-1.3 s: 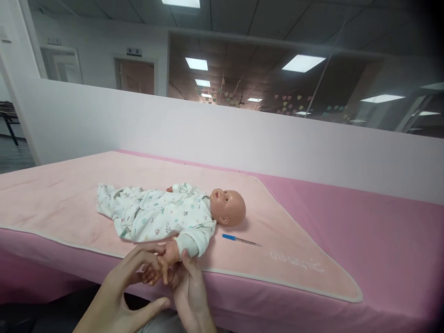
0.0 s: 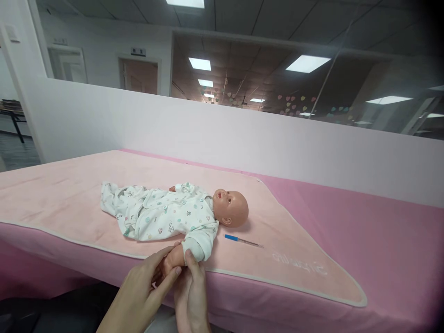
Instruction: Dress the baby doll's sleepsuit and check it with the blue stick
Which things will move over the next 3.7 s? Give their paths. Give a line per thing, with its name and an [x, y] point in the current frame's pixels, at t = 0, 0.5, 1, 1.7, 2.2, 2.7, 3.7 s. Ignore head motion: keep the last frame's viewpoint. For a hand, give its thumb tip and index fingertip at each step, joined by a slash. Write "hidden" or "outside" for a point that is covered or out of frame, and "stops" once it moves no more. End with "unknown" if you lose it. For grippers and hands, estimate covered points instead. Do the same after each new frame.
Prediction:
left hand: [177, 267]/[179, 247] [175, 267]/[181, 241] [172, 269]/[180, 245] [187, 268]/[181, 266] [188, 271]/[174, 287] [185, 268]/[171, 286] [185, 264]/[171, 276]
right hand: [187, 250]/[183, 245] [194, 244]/[184, 238] [190, 244]/[183, 245] [194, 263]/[181, 250] unknown

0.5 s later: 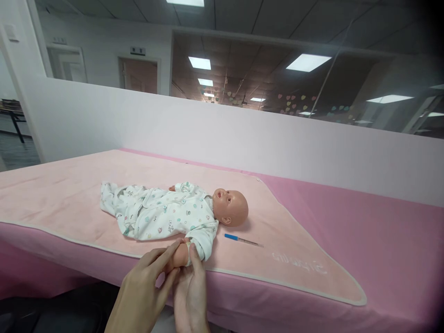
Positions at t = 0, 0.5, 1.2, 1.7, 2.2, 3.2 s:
left hand: [174, 266]/[180, 241] [172, 268]/[180, 244] [187, 268]/[180, 265] [188, 270]/[174, 286] [184, 267]/[171, 285] [184, 263]/[171, 275]
right hand: [193, 243]/[184, 237] [190, 243]/[183, 244] [194, 262]/[181, 249] unknown

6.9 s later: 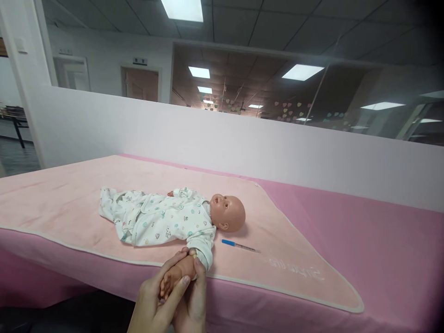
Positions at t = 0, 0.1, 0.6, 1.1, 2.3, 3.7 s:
left hand: [185, 277]/[186, 252] [187, 280]/[188, 252] [183, 290]/[190, 256] [187, 284]/[189, 252] [191, 292]/[192, 258] [206, 264]/[215, 244]
right hand: [194, 254]/[180, 253] [195, 254]/[179, 259] [194, 254]/[190, 251] [192, 252]/[174, 265] [186, 282]/[194, 254] [218, 252]/[226, 244]

